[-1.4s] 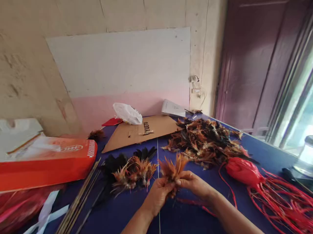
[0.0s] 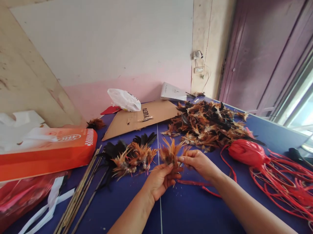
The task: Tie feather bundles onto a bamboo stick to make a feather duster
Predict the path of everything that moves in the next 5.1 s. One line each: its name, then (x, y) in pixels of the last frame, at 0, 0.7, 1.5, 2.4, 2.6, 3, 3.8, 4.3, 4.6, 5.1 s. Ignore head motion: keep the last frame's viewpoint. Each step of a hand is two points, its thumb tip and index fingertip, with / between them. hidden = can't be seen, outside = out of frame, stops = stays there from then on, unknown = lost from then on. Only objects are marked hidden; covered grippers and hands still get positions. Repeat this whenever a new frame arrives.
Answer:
orange-brown feather bundle: (171, 155) (171, 158) (170, 156) (171, 155) (174, 157) (165, 151) (171, 154) (177, 159) (175, 160) (189, 146)
left hand: (174, 164)/(177, 165) (177, 169)/(179, 169) (175, 166)/(177, 168) (177, 167)/(179, 170) (179, 169)/(180, 175) (169, 161)/(170, 162) (176, 166)/(179, 169) (181, 174)/(181, 184) (183, 175)/(182, 185) (171, 163)/(172, 172)
right hand: (179, 158)/(183, 165) (178, 158)/(176, 156) (179, 156)/(178, 157) (186, 147)/(186, 153) (183, 151)/(185, 157) (189, 145)/(189, 148) (176, 160)/(175, 164) (176, 177)/(175, 175) (172, 173)/(172, 172) (183, 155)/(187, 157)

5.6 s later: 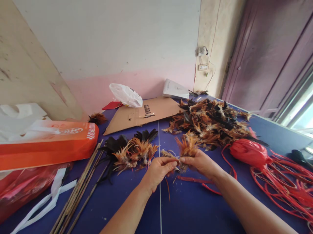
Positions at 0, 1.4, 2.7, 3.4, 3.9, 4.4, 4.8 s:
orange-brown feather bundle: (187, 148) (166, 143) (170, 148) (175, 149) (161, 143) (152, 141) (150, 140)
left hand: (177, 163)/(179, 162) (172, 157)/(175, 156) (175, 161)/(178, 163) (178, 164)/(181, 169) (169, 155)/(173, 157) (162, 151)/(163, 151) (159, 150)/(161, 150)
right hand: (180, 159)/(184, 162) (176, 158)/(178, 152) (175, 166)/(179, 164) (177, 160)/(178, 161) (177, 158)/(177, 160) (175, 169)/(176, 173) (194, 147)/(196, 147)

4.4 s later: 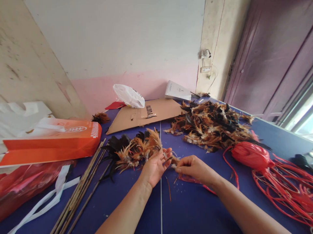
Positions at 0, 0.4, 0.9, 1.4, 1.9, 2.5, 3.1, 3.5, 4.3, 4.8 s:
orange-brown feather bundle: (155, 141) (152, 140) (153, 139) (155, 143) (162, 151) (165, 151) (167, 152) (167, 152) (171, 154) (173, 156)
short red plastic string strip: (189, 180) (189, 180) (189, 180) (196, 178) (177, 184) (179, 183) (180, 182) (182, 180) (172, 193) (172, 193)
left hand: (164, 151)/(165, 151) (161, 150)/(163, 150) (162, 149)/(164, 150) (165, 153)/(167, 153) (170, 164)/(173, 162) (171, 165)/(174, 163) (172, 165)/(175, 164) (172, 166)/(175, 166) (170, 168)/(173, 169) (174, 171)/(177, 176)
right hand: (176, 169)/(178, 173) (195, 148)/(197, 148) (193, 169)/(193, 172) (189, 169)/(189, 171) (174, 170)/(177, 173) (176, 169)/(177, 173) stops

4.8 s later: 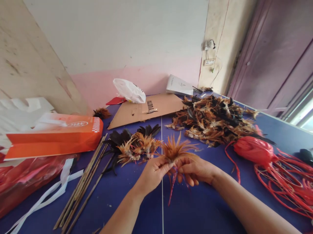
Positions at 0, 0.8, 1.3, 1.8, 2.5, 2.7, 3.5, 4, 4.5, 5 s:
orange-brown feather bundle: (174, 150) (167, 144) (160, 141) (171, 149) (172, 151) (175, 151) (197, 184) (173, 148) (179, 153) (178, 147)
left hand: (175, 165)/(178, 169) (170, 159)/(173, 163) (165, 156)/(169, 159) (174, 163)/(175, 168) (173, 162)/(171, 169) (174, 166)/(170, 176) (185, 186)/(183, 197) (171, 158)/(171, 167) (171, 171)/(174, 179) (175, 162)/(175, 171)
right hand: (179, 171)/(179, 172) (177, 162)/(180, 165) (179, 163)/(181, 164) (180, 165)/(179, 166) (180, 167)/(176, 170) (176, 170)/(175, 173) (182, 173)/(181, 176) (175, 165)/(173, 170) (176, 170)/(177, 174) (177, 162)/(177, 168)

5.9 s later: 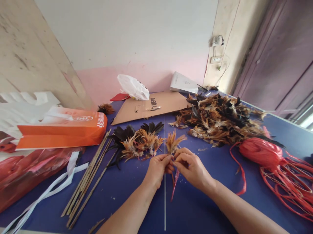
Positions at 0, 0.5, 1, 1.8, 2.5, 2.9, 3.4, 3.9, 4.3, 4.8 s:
orange-brown feather bundle: (173, 144) (174, 145) (179, 148) (180, 154) (175, 164) (173, 160) (172, 161) (171, 161) (173, 162) (174, 163)
left hand: (174, 156)/(175, 159) (175, 156)/(177, 161) (178, 159)/(180, 166) (178, 163)/(179, 168) (178, 165)/(177, 166) (178, 170)/(179, 172) (177, 165)/(174, 167) (175, 165)/(171, 163) (177, 170)/(176, 168) (172, 166)/(175, 166)
right hand: (176, 162)/(178, 167) (178, 153)/(179, 157) (175, 155)/(180, 163) (176, 160)/(182, 163) (176, 159)/(176, 157) (174, 159)/(175, 157) (178, 162)/(174, 161) (178, 164)/(178, 168) (179, 165)/(172, 162) (179, 167)/(173, 165)

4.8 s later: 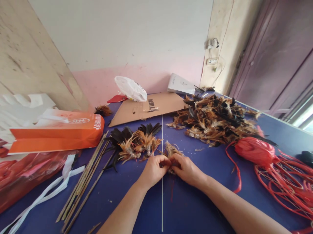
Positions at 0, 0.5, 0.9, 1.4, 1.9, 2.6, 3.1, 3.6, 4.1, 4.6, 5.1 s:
orange-brown feather bundle: (171, 164) (171, 160) (170, 159) (170, 157) (168, 155) (170, 155) (169, 157) (170, 158) (167, 147) (171, 149) (140, 138)
left hand: (169, 167)/(173, 166) (168, 163)/(172, 164) (166, 164)/(170, 165) (163, 164)/(163, 165) (161, 158)/(159, 159) (165, 156)/(163, 158) (165, 158)/(162, 160) (168, 158)/(168, 167) (170, 163)/(168, 161) (173, 167)/(171, 166) (145, 145)/(141, 142)
right hand: (176, 168)/(170, 166) (174, 165)/(168, 166) (174, 165)/(170, 167) (178, 167)/(176, 168) (176, 163)/(174, 161) (175, 162)/(176, 165) (175, 163)/(175, 165) (174, 161)/(176, 167) (172, 160)/(171, 161) (171, 161)/(173, 164) (177, 153)/(176, 156)

